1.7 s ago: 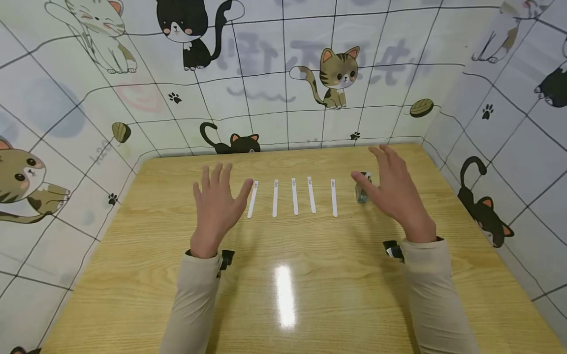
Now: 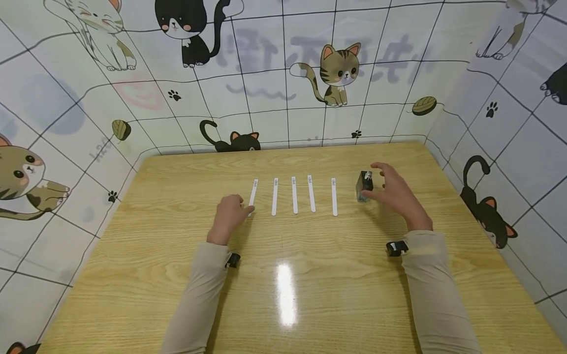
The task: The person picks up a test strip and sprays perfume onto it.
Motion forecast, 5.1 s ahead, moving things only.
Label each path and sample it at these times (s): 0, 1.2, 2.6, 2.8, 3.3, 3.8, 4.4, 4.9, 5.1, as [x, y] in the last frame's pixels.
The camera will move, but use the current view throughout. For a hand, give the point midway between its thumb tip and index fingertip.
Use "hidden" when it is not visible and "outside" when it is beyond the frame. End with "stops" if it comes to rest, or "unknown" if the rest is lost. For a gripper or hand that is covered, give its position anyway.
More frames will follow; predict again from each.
white paper test strip: [253, 196] [254, 197] hidden hidden [251, 171] [265, 164] [280, 166] [292, 166] [301, 169]
small dark perfume spray bottle: [364, 186] [364, 186] [364, 187] [364, 187] [361, 181] [359, 170] [336, 164] [330, 166] [330, 166]
left hand: [251, 205] [250, 213] [247, 214] [251, 206] [250, 189] [263, 186] [275, 189] [286, 192] [292, 195]
right hand: [371, 178] [366, 182] [368, 180] [367, 180] [365, 170] [364, 152] [333, 149] [326, 151] [325, 152]

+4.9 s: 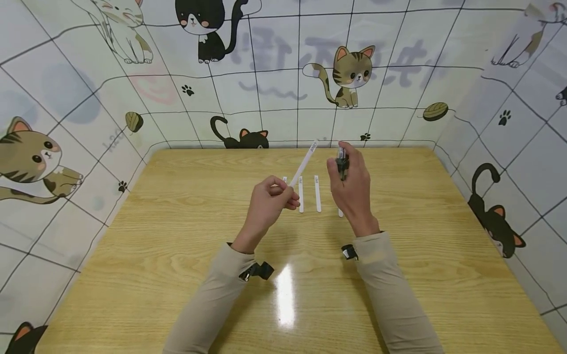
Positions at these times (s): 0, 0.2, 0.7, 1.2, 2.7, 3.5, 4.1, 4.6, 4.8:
white paper test strip: [303, 164] [312, 168] [316, 170] [315, 169] [256, 161] [263, 185] [267, 188] stops
small dark perfume spray bottle: [342, 165] [342, 166] [341, 167] [339, 168] [368, 172] [370, 185] [368, 189] stops
left hand: [295, 190] [302, 194] [305, 197] [306, 197] [257, 176] [263, 197] stops
right hand: [337, 151] [337, 152] [336, 154] [334, 155] [372, 160] [371, 174] [369, 178] unknown

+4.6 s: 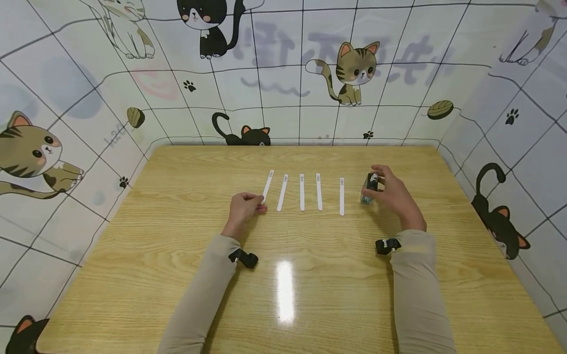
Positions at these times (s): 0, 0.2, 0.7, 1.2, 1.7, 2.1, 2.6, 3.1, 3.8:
white paper test strip: [283, 193] [283, 193] [283, 193] [283, 193] [294, 190] [294, 190] [290, 189] [287, 172] [273, 161]
left hand: [266, 197] [268, 195] [277, 198] [280, 208] [283, 209] [280, 206] [279, 207] [275, 197] [269, 182]

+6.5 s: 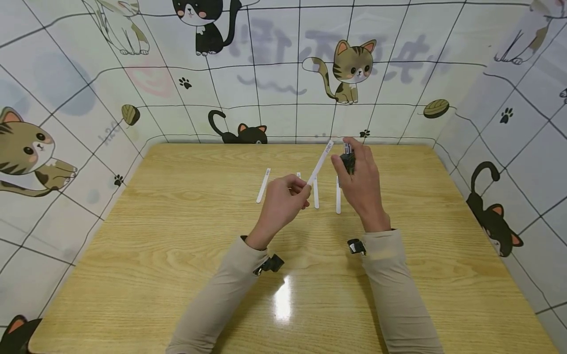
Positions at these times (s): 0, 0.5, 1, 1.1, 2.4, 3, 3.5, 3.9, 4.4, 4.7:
white paper test strip: [320, 163] [310, 161] [277, 150] [276, 150] [281, 178] [285, 185] [285, 185] [285, 185] [285, 185] [289, 181]
small dark perfume spray bottle: [347, 162] [351, 161] [364, 163] [367, 164] [368, 178] [366, 184] stops
left hand: [314, 190] [305, 185] [277, 172] [275, 172] [283, 194] [286, 199] [286, 201] [285, 203] [286, 201] [292, 198]
right hand: [342, 147] [349, 143] [368, 146] [368, 148] [370, 168] [367, 173] stops

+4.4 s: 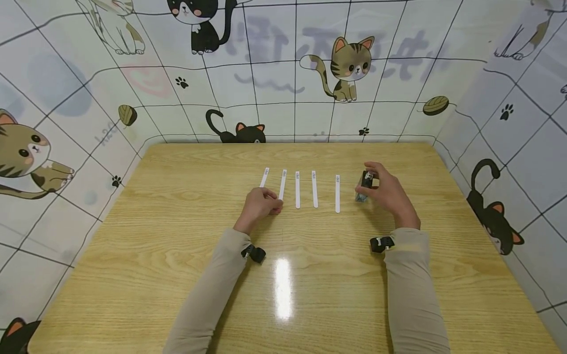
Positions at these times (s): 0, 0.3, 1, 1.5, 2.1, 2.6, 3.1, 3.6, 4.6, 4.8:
white paper test strip: [298, 189] [298, 189] [298, 189] [301, 186] [307, 190] [285, 171] [254, 155] [259, 156] [298, 155] [309, 155]
small dark perfume spray bottle: [364, 185] [365, 186] [365, 186] [365, 186] [365, 186] [365, 186] [365, 186] [364, 186] [368, 158] [359, 157]
left hand: [284, 201] [291, 197] [297, 206] [302, 205] [295, 205] [279, 184] [253, 170] [258, 173] [294, 173] [303, 176]
right hand: [364, 174] [366, 172] [364, 174] [364, 174] [366, 175] [367, 174] [369, 178] [367, 180] [371, 141] [361, 142]

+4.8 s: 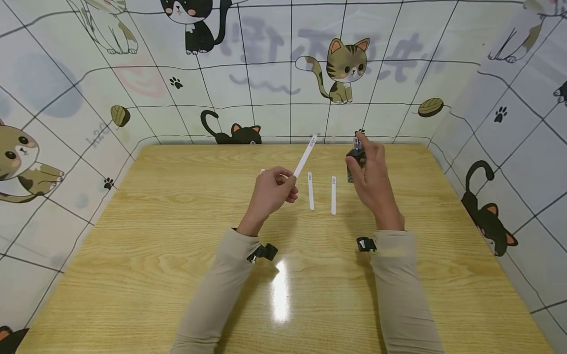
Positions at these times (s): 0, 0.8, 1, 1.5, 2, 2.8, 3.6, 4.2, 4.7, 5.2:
white paper test strip: [305, 157] [320, 163] [320, 164] [286, 156] [289, 174] [295, 189] [298, 182] stops
small dark perfume spray bottle: [355, 159] [347, 165] [346, 165] [355, 164] [365, 177] [364, 185] stops
left hand: [299, 178] [313, 185] [314, 185] [286, 175] [295, 191] [299, 205] [296, 200] [311, 202] stops
right hand: [357, 144] [345, 150] [344, 151] [358, 151] [368, 166] [367, 175] stops

